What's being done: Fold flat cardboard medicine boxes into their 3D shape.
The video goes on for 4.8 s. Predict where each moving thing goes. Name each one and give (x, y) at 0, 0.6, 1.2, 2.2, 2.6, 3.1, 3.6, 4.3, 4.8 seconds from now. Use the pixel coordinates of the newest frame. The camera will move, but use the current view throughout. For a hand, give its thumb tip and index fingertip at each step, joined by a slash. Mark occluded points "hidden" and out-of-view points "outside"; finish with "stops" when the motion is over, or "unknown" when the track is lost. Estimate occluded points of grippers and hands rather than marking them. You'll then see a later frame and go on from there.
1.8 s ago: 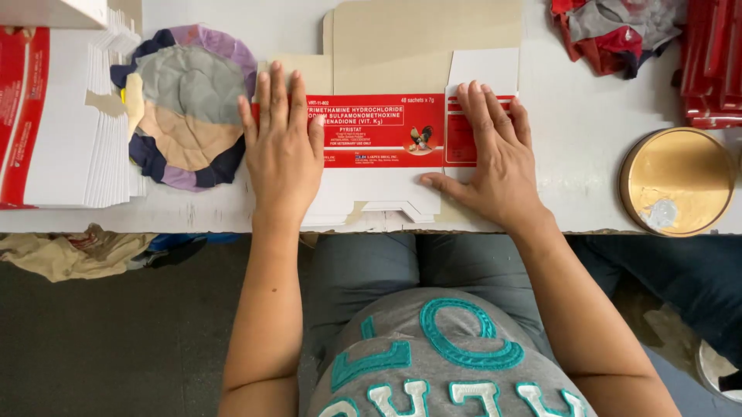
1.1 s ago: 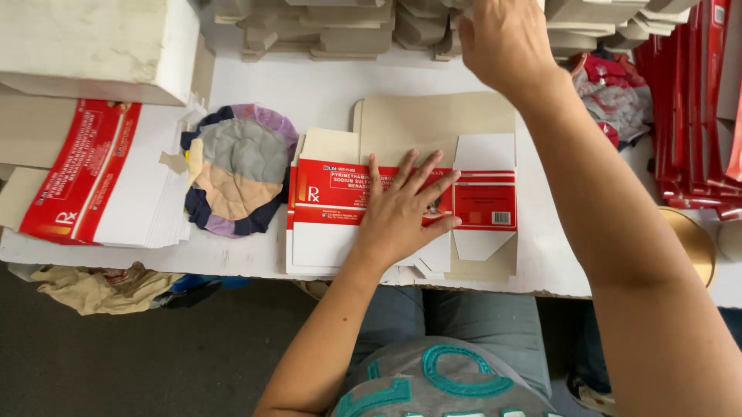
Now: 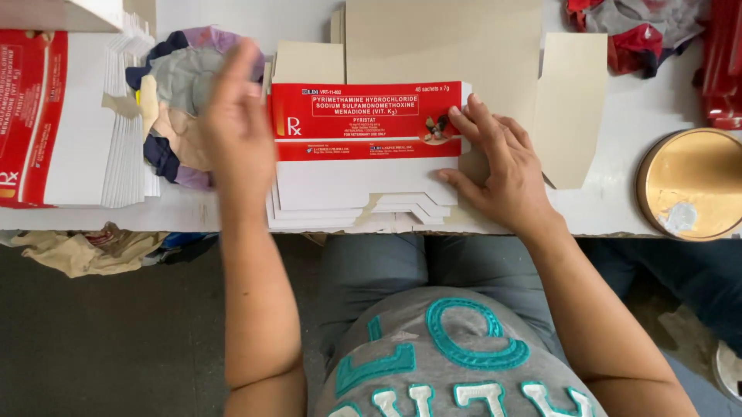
red and white cardboard medicine box: (400, 122) (413, 122) (442, 114) (430, 118) (420, 116) (419, 121) (421, 122) (416, 120) (405, 124)
left hand: (258, 82)/(256, 45) (346, 116)/(328, 70) (453, 98)/(450, 73) (455, 97)/(444, 76) (452, 99)/(443, 77) (451, 101)/(440, 79) (447, 102)/(439, 80) (444, 99)/(437, 84) (434, 107)/(435, 94)
right hand: (440, 172)/(478, 95) (439, 185)/(481, 98) (498, 185)/(558, 125) (519, 178)/(550, 125) (453, 145)/(464, 88) (445, 164)/(459, 107) (447, 204)/(459, 152) (461, 206)/(472, 157) (500, 155)/(545, 86)

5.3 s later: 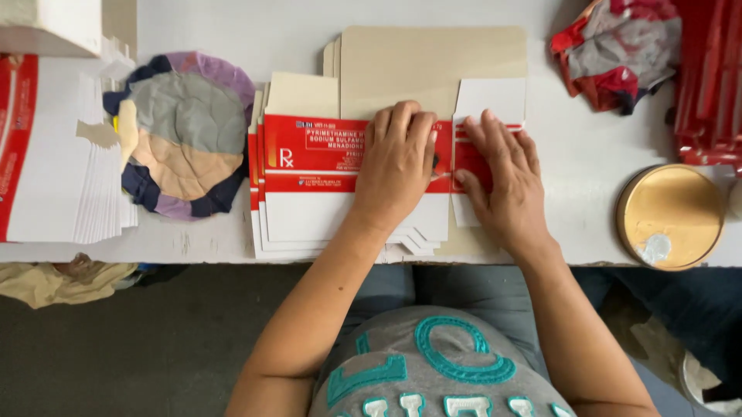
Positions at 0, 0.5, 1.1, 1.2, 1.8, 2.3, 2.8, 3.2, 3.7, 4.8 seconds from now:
red and white cardboard medicine box: (400, 151) (403, 146) (406, 139) (404, 153) (415, 129) (401, 155) (404, 147) (394, 145) (395, 152) hidden
round grey, peach and purple patchwork rag: (182, 134) (182, 134) (204, 128) (229, 104) (383, 174) (360, 205) (189, 111) stops
left hand: (433, 136)/(432, 117) (447, 129)/(436, 111) (211, 117)/(194, 93) (266, 116)/(256, 72) (448, 174)/(455, 133) (363, 212)/(398, 185) (363, 145)/(371, 112) (461, 184)/(461, 122) (454, 189)/(451, 127) (321, 108)/(315, 77)
right hand: (450, 177)/(479, 114) (425, 212)/(482, 109) (468, 170)/(492, 110) (468, 171)/(493, 110) (475, 175)/(497, 113) (472, 171)/(492, 116) (437, 199)/(500, 107) (447, 183)/(506, 64) unknown

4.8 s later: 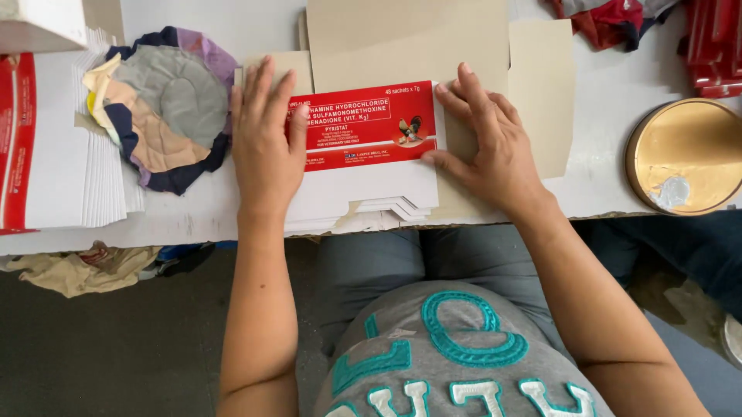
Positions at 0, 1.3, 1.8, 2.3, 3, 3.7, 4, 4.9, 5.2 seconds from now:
red and white cardboard medicine box: (388, 116) (417, 116) (423, 112) (405, 121) (396, 122) (396, 120) (393, 120) (413, 121) (403, 121)
left hand: (294, 100)/(287, 69) (426, 97)/(417, 82) (429, 93)/(418, 86) (425, 95)/(412, 86) (422, 97)/(410, 85) stops
right hand: (424, 158)/(468, 66) (573, 198)/(634, 159) (644, 230)/(679, 206) (458, 179)/(482, 111) (418, 160)/(436, 94) (422, 218)/(438, 160) (478, 186)/(500, 139) (623, 223)/(668, 192) (620, 203)/(671, 172)

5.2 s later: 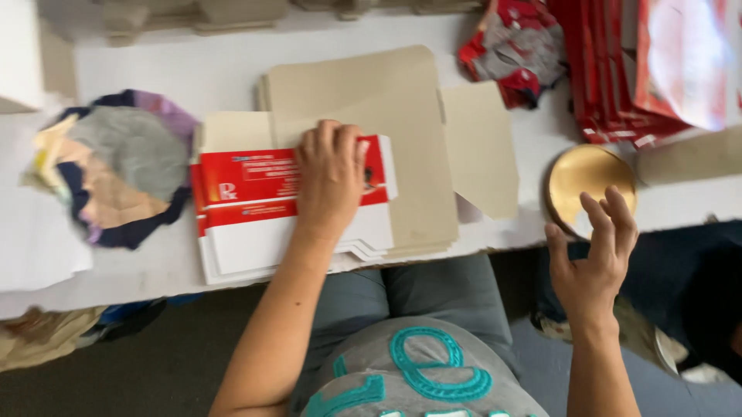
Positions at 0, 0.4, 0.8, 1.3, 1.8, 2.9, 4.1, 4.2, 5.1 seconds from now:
red and white cardboard medicine box: (354, 164) (352, 167) (352, 169) (351, 169) (352, 166) (332, 170) (334, 170) (331, 170) hidden
left hand: (366, 144)/(356, 135) (368, 146)/(358, 137) (369, 149)/(359, 139) (367, 149)/(358, 140) (363, 150)/(357, 142) (382, 152)/(356, 138) (400, 215)/(377, 137) (399, 214)/(375, 137) (251, 146)/(244, 116)
right hand: (547, 225)/(580, 197) (383, 201)/(388, 144) (374, 197)/(381, 143) (377, 219)/(386, 162) (496, 180)/(530, 131) (368, 224)/(398, 121) unknown

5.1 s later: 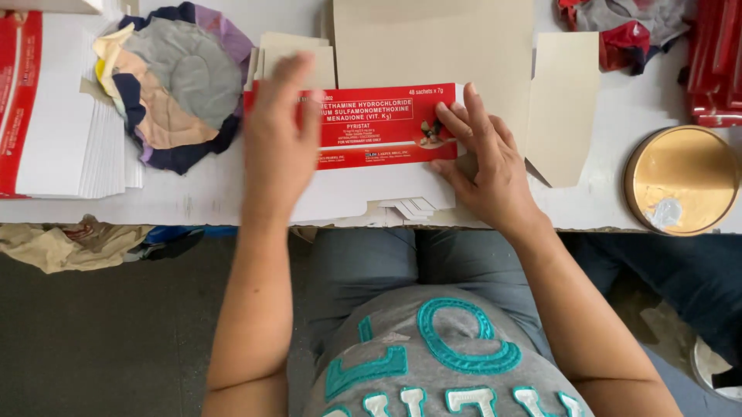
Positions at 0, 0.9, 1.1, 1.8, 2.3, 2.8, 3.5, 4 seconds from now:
red and white cardboard medicine box: (400, 122) (417, 123) (433, 125) (431, 125) (421, 123) (413, 126) stops
left hand: (306, 89)/(301, 54) (431, 101)/(425, 81) (440, 114)/(425, 96) (446, 110)/(426, 92) (437, 106)/(422, 89) stops
right hand: (433, 166)/(473, 87) (444, 178)/(483, 104) (540, 201)/(604, 159) (641, 227)/(683, 199) (497, 167)/(520, 112) (441, 147)/(456, 94) (440, 150)/(457, 95) (440, 181)/(454, 126)

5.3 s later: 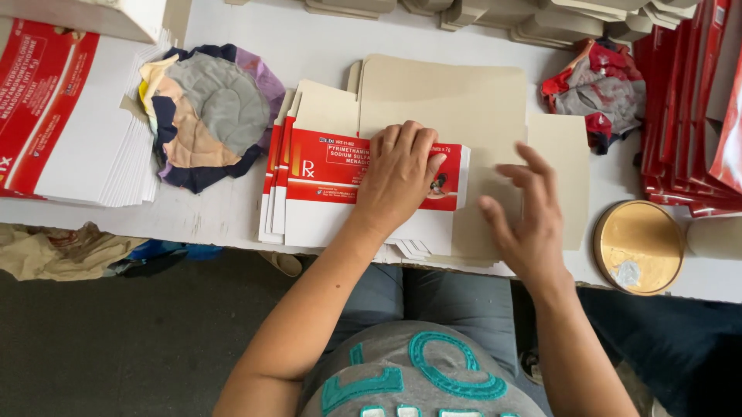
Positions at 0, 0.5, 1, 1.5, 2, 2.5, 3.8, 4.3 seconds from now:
red and white cardboard medicine box: (427, 168) (426, 169) (421, 166) (422, 167) (419, 168) (418, 166) (410, 165) (411, 155)
left hand: (443, 155)/(433, 138) (443, 157)/(432, 139) (451, 159)/(430, 134) (450, 159)/(430, 135) (448, 158)/(429, 136) (449, 160)/(433, 135) (463, 176)/(448, 124) (460, 194)/(462, 132)
right hand: (473, 199)/(493, 166) (496, 173)/(494, 132) (565, 202)/(620, 171) (564, 203)/(622, 173) (562, 207)/(615, 176) (525, 205)/(578, 151) (439, 209)/(491, 132) (473, 185)/(490, 134)

